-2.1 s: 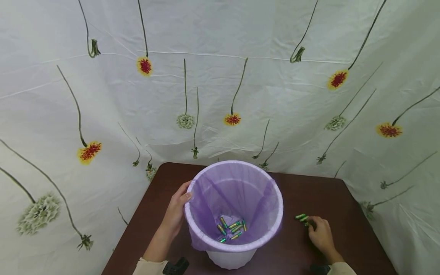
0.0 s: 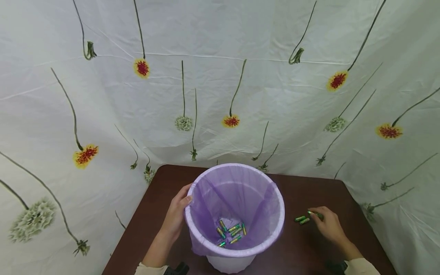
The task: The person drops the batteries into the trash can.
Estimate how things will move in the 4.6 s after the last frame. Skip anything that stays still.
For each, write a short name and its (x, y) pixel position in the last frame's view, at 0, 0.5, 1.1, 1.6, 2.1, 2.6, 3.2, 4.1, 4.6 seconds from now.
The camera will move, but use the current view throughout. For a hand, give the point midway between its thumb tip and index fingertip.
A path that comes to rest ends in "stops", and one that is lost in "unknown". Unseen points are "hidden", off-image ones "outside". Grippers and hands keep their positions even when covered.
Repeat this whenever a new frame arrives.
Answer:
green and gold battery: (314, 214) (311, 204) (308, 195) (308, 191) (303, 185) (294, 179) (274, 174) hidden hidden
right hand: (300, 212) (297, 203) (294, 194) (295, 190) (289, 185) (279, 179) (259, 174) (239, 168) (245, 170)

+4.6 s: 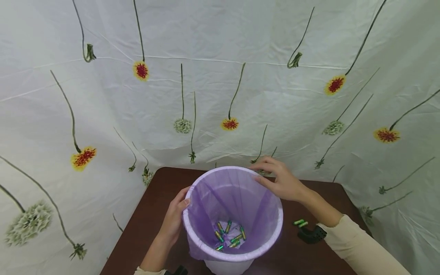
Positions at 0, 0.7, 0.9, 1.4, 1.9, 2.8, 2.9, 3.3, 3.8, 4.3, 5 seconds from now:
right hand: (243, 173) (261, 177) (265, 177) (278, 182) (289, 193) (294, 220) (294, 223) (293, 226) (295, 228) (295, 229) (297, 218)

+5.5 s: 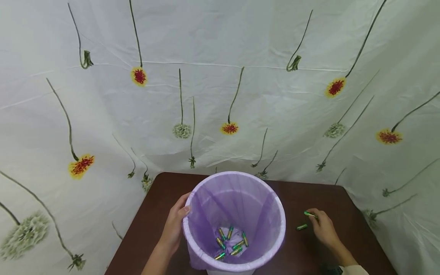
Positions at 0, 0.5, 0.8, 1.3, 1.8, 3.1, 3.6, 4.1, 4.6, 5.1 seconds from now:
green and gold battery: (310, 215) (307, 205) (302, 198) (292, 184) (277, 180) (229, 230) stops
right hand: (298, 215) (295, 204) (290, 197) (280, 183) (265, 181) (251, 176) (268, 179) (279, 183) (285, 189) (290, 198)

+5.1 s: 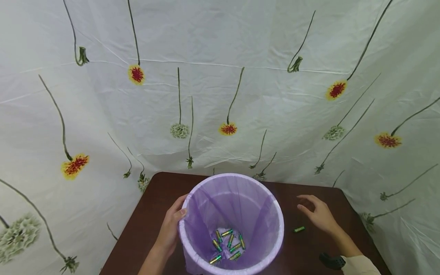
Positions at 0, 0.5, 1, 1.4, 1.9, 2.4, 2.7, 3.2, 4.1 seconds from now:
green and gold battery: (299, 229) (299, 229) (299, 229) (301, 230) (305, 227) (305, 216) (305, 208) (300, 196) (273, 182)
right hand: (288, 200) (292, 213) (288, 229) (292, 230) (296, 226) (296, 215) (294, 208) (289, 195) (263, 182)

